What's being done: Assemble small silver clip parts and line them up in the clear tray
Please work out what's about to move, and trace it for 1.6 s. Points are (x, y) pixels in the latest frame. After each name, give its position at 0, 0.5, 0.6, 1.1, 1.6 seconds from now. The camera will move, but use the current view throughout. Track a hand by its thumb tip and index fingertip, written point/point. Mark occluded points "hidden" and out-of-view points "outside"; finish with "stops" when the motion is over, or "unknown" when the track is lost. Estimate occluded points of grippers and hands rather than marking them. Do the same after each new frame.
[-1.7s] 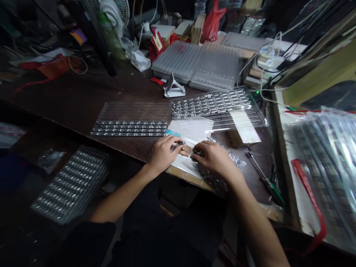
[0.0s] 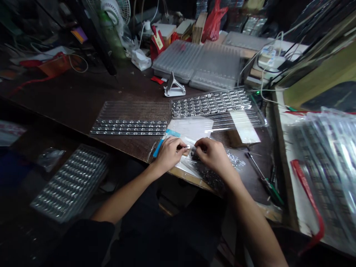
small silver clip: (190, 148) (155, 120) (153, 121) (160, 129) (163, 128)
left hand: (187, 148)/(185, 149) (157, 121)/(159, 119) (150, 119)/(153, 117) (159, 125)/(162, 124) (163, 123)/(164, 124)
right hand: (198, 148)/(195, 147) (184, 150)/(182, 151) (185, 149)/(181, 150) (184, 152)/(177, 147) (192, 150)/(189, 149)

